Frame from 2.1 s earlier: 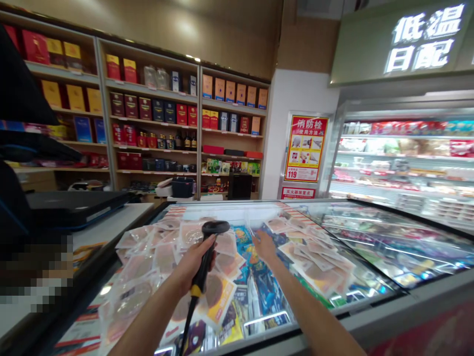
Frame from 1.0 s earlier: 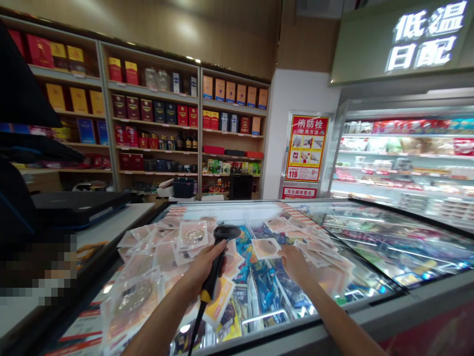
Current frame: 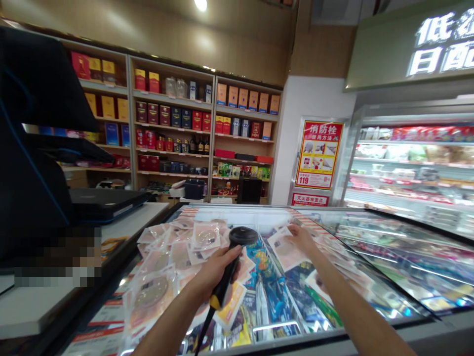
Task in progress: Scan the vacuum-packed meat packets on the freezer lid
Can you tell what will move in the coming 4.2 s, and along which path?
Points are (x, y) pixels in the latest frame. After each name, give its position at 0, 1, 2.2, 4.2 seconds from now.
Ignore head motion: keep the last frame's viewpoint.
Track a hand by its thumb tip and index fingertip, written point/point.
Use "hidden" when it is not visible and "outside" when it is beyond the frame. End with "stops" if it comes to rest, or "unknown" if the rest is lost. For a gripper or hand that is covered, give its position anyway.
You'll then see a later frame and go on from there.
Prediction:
black and yellow barcode scanner: (234, 261) (234, 258) (176, 263) (227, 264)
vacuum-packed meat packet: (288, 247) (283, 238) (232, 254) hidden
left hand: (241, 245)/(241, 257) (243, 244)/(243, 256) (188, 246)/(188, 258) (238, 249)/(235, 262)
right hand: (287, 237)/(285, 231) (289, 227)/(288, 226) (242, 243)/(240, 239) (293, 278)/(296, 264)

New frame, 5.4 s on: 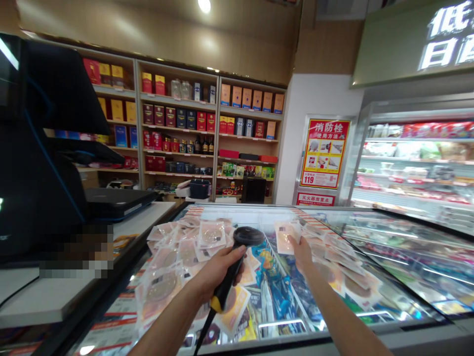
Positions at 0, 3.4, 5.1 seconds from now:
black and yellow barcode scanner: (237, 261) (234, 261) (216, 256)
left hand: (246, 246)/(245, 259) (245, 247)/(244, 259) (226, 241)/(225, 252)

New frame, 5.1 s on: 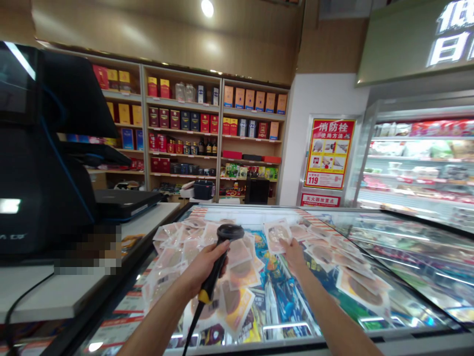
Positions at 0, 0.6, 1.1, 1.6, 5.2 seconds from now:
black and yellow barcode scanner: (220, 256) (187, 261) (220, 259) (239, 259) (233, 239)
vacuum-packed meat packet: hidden (232, 242) (239, 248) hidden hidden
vacuum-packed meat packet: hidden hidden hidden (299, 256) (252, 246)
left hand: (230, 241)/(229, 253) (199, 244)/(199, 256) (229, 244)/(229, 256) (249, 245)/(247, 256) (239, 226)/(238, 236)

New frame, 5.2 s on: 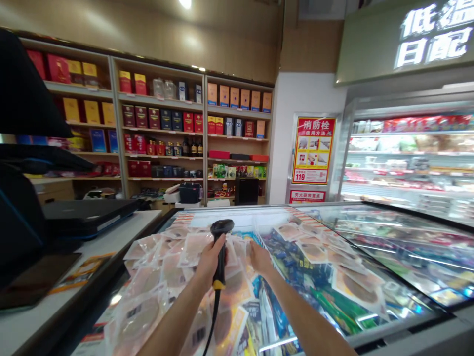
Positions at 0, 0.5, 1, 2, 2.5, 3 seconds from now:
black and yellow barcode scanner: (220, 251) (233, 256) (221, 251) (232, 256) (230, 257) (206, 248)
vacuum-packed meat packet: (313, 250) (314, 246) (291, 242) (273, 235) (273, 235) hidden
left hand: (227, 236)/(227, 247) (239, 242)/(240, 251) (228, 239)/(231, 246) (239, 247)/(239, 259) (237, 246)/(236, 258) (213, 233)/(214, 246)
right hand: (252, 252)/(248, 243) (306, 250)/(310, 250) (289, 244)/(289, 237) (279, 236)/(282, 234) (278, 235)/(280, 231) unknown

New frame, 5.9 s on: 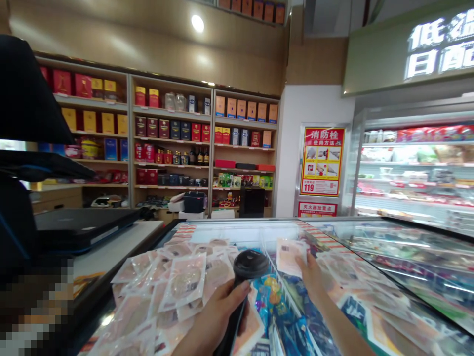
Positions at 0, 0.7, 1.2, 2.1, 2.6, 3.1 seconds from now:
black and yellow barcode scanner: (241, 296) (245, 301) (209, 277) (230, 291) stops
vacuum-packed meat packet: (291, 257) (291, 259) (264, 264) hidden hidden hidden
vacuum-packed meat packet: hidden (326, 283) (326, 283) (324, 280) (318, 282) (282, 254)
left hand: (250, 279)/(251, 295) (254, 285)/(252, 303) (218, 257)/(218, 274) (241, 270)/(239, 289) stops
right hand: (299, 257)/(297, 253) (298, 259)/(297, 255) (273, 260)/(274, 251) (317, 284)/(320, 268) (318, 268)/(319, 269) (292, 250)/(293, 253)

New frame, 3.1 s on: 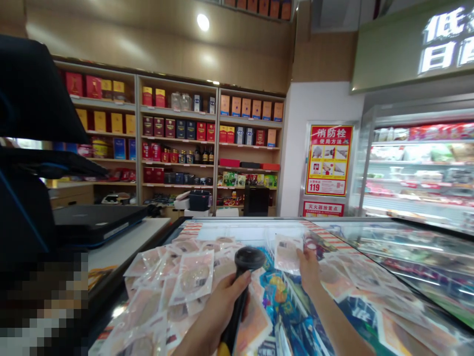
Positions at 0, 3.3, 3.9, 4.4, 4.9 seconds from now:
black and yellow barcode scanner: (240, 290) (245, 292) (256, 300) (225, 277) (210, 270)
vacuum-packed meat packet: (289, 253) hidden (299, 261) (293, 265) (262, 266)
left hand: (250, 269)/(250, 286) (256, 274)/(255, 290) (267, 288)/(266, 305) (237, 262)/(233, 278) (219, 252)/(219, 269)

